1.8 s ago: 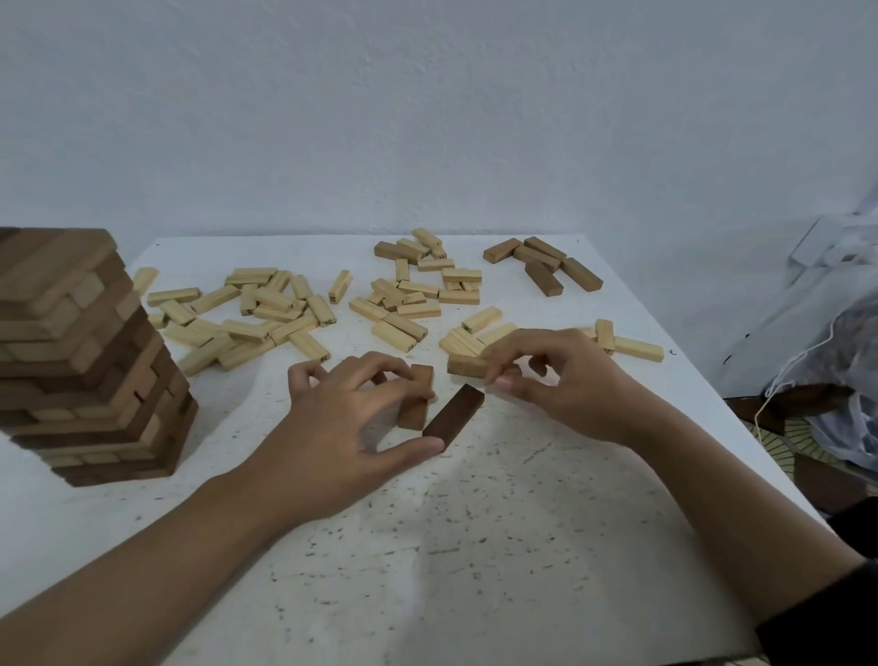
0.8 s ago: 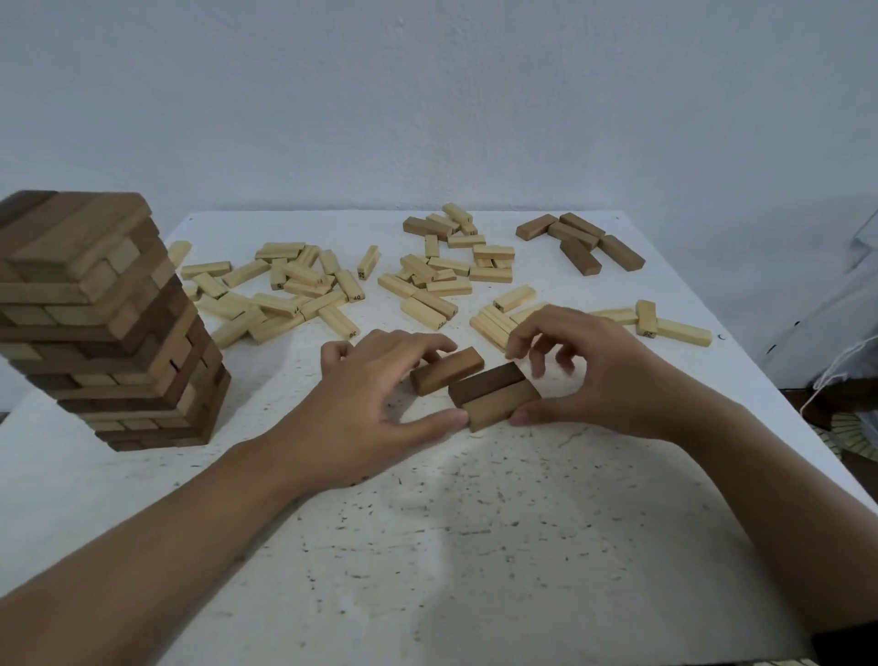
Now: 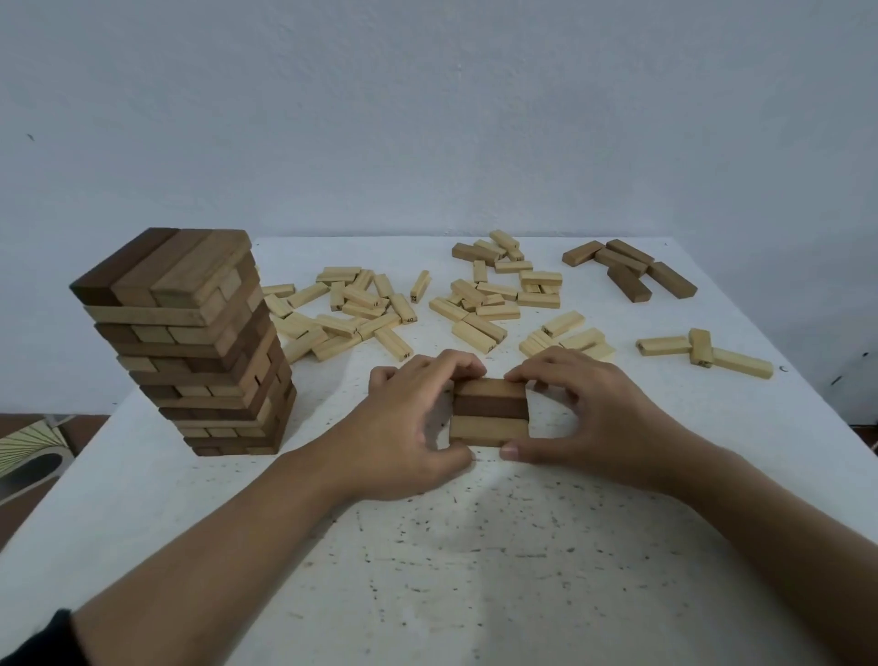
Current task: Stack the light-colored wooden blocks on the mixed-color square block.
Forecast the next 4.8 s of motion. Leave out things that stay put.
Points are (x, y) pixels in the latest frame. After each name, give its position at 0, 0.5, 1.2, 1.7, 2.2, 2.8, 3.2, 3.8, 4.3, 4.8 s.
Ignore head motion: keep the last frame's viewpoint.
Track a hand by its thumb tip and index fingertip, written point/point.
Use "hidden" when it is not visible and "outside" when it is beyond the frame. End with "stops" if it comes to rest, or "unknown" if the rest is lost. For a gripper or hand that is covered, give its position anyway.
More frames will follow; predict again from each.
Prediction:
left hand: (472, 445)/(489, 372) (482, 425)/(453, 357) (481, 427)/(452, 358) (481, 429)/(451, 357) (476, 426)/(454, 357) (483, 430)/(467, 346) (483, 421)/(475, 355) (486, 437)/(476, 376) (487, 451)/(476, 393) (486, 452)/(473, 390)
right hand: (502, 453)/(497, 379) (517, 435)/(525, 360) (508, 427)/(523, 367) (509, 428)/(523, 369) (511, 428)/(520, 370) (507, 430)/(524, 362) (511, 421)/(510, 350) (507, 438)/(506, 373) (516, 453)/(503, 374) (518, 458)/(503, 382)

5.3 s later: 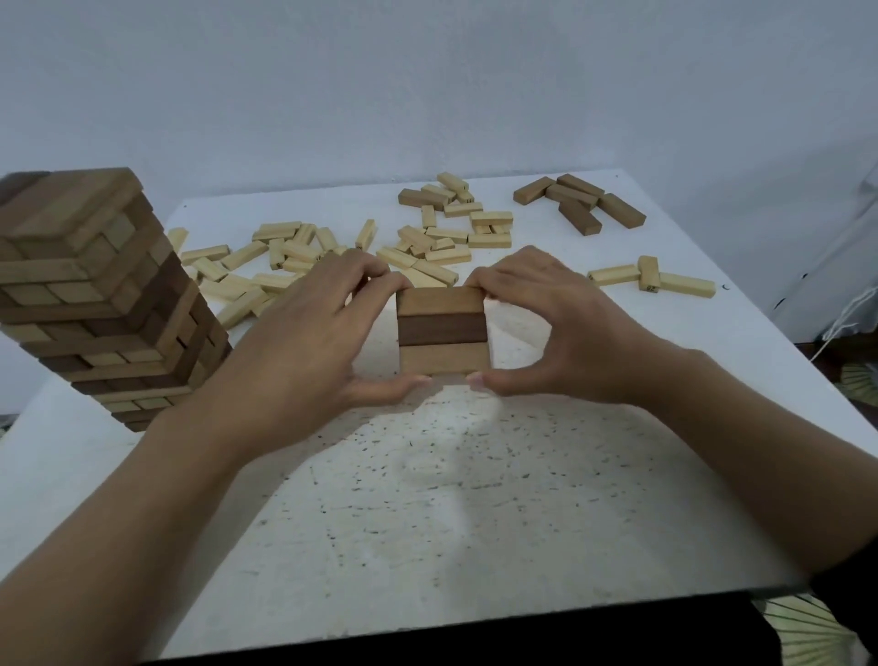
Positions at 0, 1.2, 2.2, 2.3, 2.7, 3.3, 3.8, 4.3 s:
medium brown wooden block: (440, 301) outside (31, 141) (35, 145) (45, 149) stops
dark brown wooden block: (442, 328) outside (11, 165) (14, 166) (24, 170) stops
tan wooden block: (444, 358) outside outside outside (6, 200) outside stops
left hand: (433, 381)/(406, 291) outside outside/(4, 149) outside/(7, 153) outside/(14, 158) outside outside (328, 86)/(314, 105)
right hand: (467, 375)/(466, 294) outside/(30, 108) outside/(76, 150) outside/(77, 149) outside/(73, 144) outside/(60, 99) (96, 54)/(129, 54) (432, 124)/(441, 142)

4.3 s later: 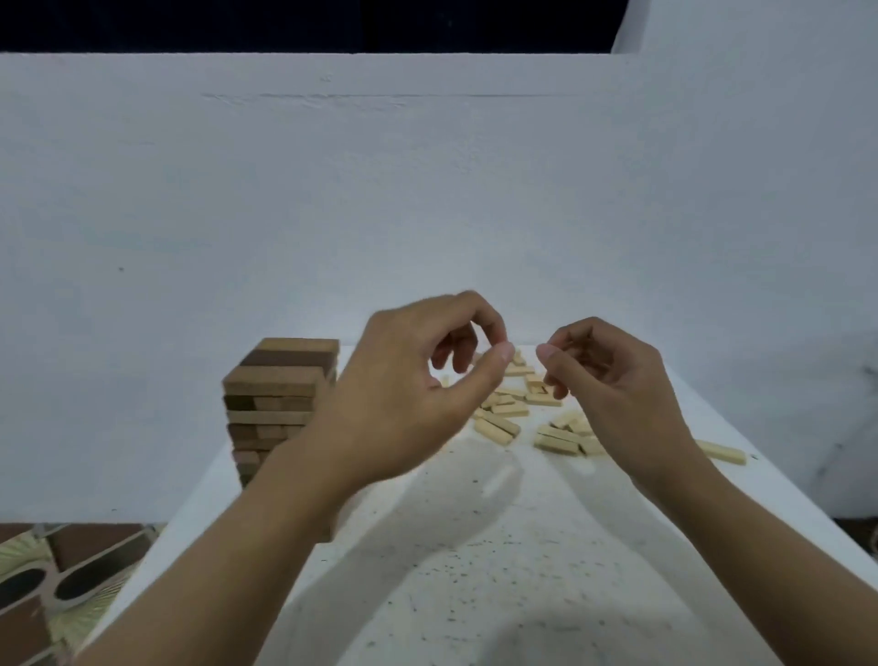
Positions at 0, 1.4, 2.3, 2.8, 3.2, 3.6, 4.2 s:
brown wooden block: hidden (580, 349) (492, 501) (488, 514) (501, 508) (501, 493) (500, 495)
brown wooden block: (654, 382) (654, 382) (654, 382) (654, 382) (654, 382) (648, 376) (606, 394)
left hand: (509, 348)/(501, 357) (575, 351)/(576, 344) (508, 511)/(510, 495) (512, 520)/(508, 481) (508, 473)/(514, 474) (522, 478)/(520, 474) (526, 491)/(527, 465)
right hand: (541, 350)/(545, 359) (623, 372)/(626, 369) (512, 489)/(513, 470) (501, 483)/(507, 478) (572, 419)/(572, 422) (647, 393)/(643, 379) (605, 410)/(597, 389)

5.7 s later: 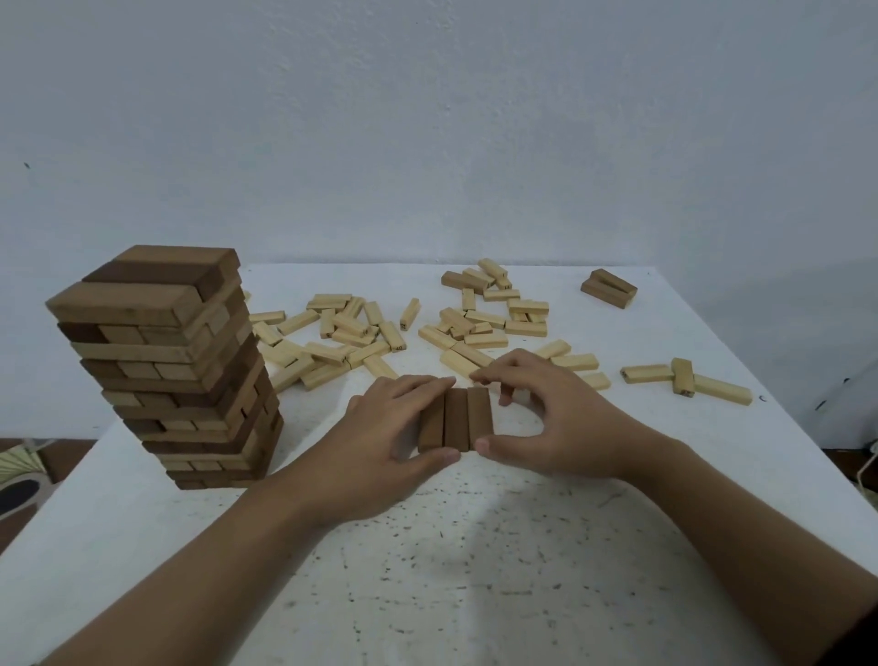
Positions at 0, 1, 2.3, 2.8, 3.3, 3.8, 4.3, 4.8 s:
brown wooden block: (432, 422) (427, 437) (431, 409) (373, 322) (36, 161) (29, 238) (44, 261) (43, 259)
dark reddish-brown wooden block: (457, 419) (453, 436) (460, 410) (420, 318) (92, 166) (70, 238) (78, 261) (81, 265)
brown wooden block: (480, 416) (477, 439) (492, 420) (460, 330) (62, 144) (45, 227) (68, 252) (85, 262)
left hand: (462, 446)/(457, 372) (457, 477)/(445, 390) (466, 464)/(452, 369) (413, 393)/(400, 254) (50, 224)/(163, 140) (57, 277)/(139, 218) (69, 301)/(155, 238) (72, 292)/(151, 220)
right hand: (475, 439)/(467, 376) (468, 477)/(458, 395) (469, 456)/(466, 372) (429, 386)/(432, 267) (137, 243)/(165, 176) (91, 283)/(143, 229) (79, 305)/(155, 231) (134, 285)/(185, 219)

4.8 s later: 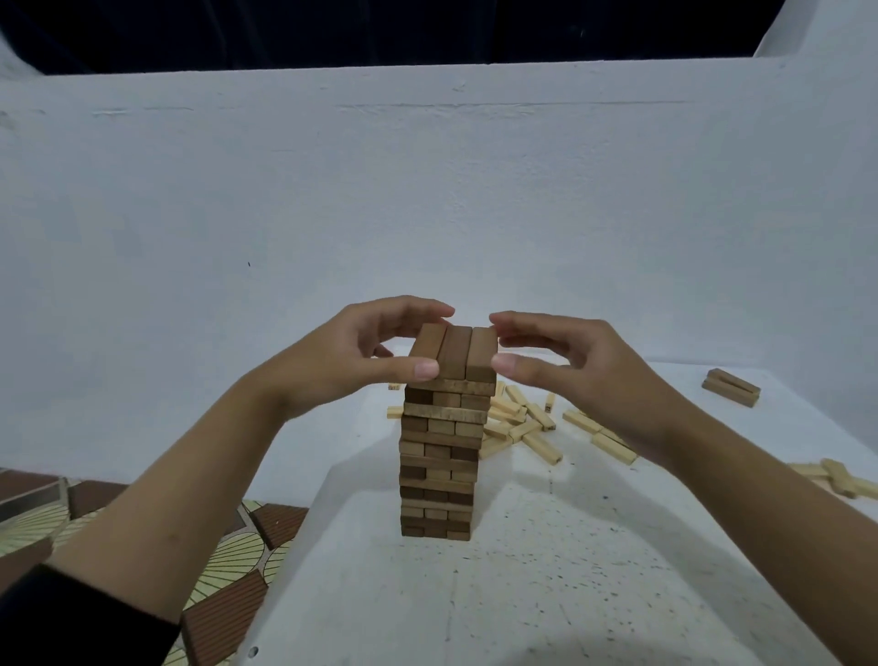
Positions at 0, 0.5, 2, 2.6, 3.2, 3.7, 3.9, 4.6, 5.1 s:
left hand: (435, 368)/(451, 320) (445, 379)/(453, 318) (444, 374)/(453, 308) (446, 374)/(455, 308) (429, 310)/(451, 294) (463, 252)/(467, 253) (549, 275)/(544, 274) (642, 375)/(645, 369) (593, 366)/(602, 348)
right hand: (498, 367)/(486, 322) (485, 404)/(484, 318) (483, 380)/(482, 317) (482, 381)/(481, 315) (507, 334)/(489, 309) (542, 305)/(538, 312) (592, 307)/(586, 315) (722, 387)/(724, 395) (750, 387)/(741, 380)

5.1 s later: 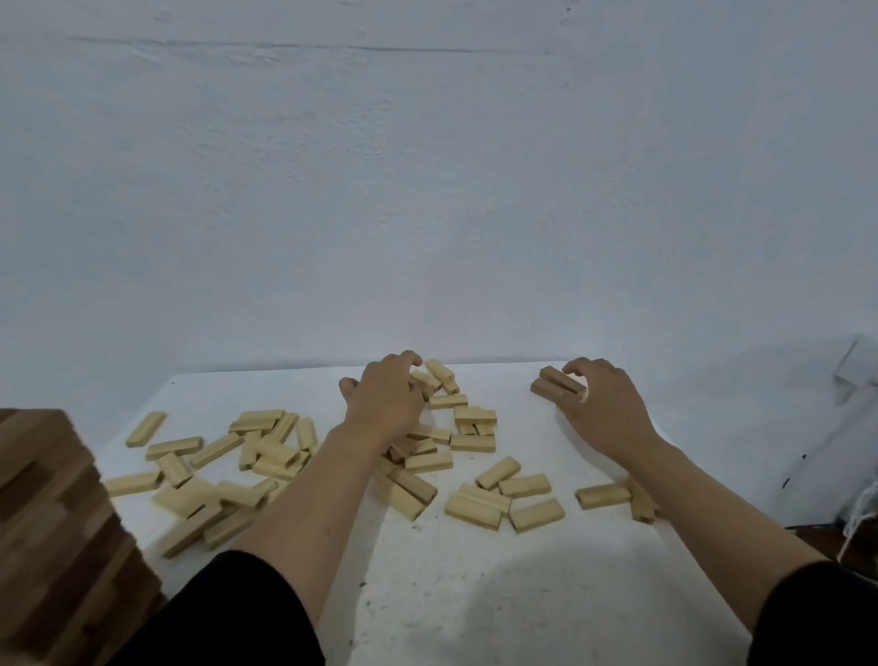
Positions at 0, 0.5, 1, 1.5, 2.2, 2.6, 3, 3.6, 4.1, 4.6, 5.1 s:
brown wooden block: hidden (417, 395) (418, 377) hidden hidden outside outside outside outside outside outside
tan-brown wooden block: (561, 379) (546, 383) (525, 394) (486, 437) outside outside outside outside outside outside outside
brown wooden block: (551, 393) (538, 397) (521, 407) (490, 459) outside outside (400, 661) outside outside outside outside
left hand: (400, 383)/(418, 358) (411, 383)/(417, 381) (425, 364)/(422, 356) (442, 452)/(447, 438) (331, 627)/(352, 611) outside/(361, 612) outside/(374, 596) outside/(367, 592) outside/(364, 608) outside/(350, 599) outside/(360, 624)
right hand: (566, 391)/(560, 383) (545, 404)/(547, 397) (530, 420)/(533, 405) (486, 470)/(493, 452) outside outside/(384, 644) (418, 621)/(380, 601) outside/(359, 578) outside/(362, 584) (447, 640)/(400, 552) (428, 653)/(390, 555)

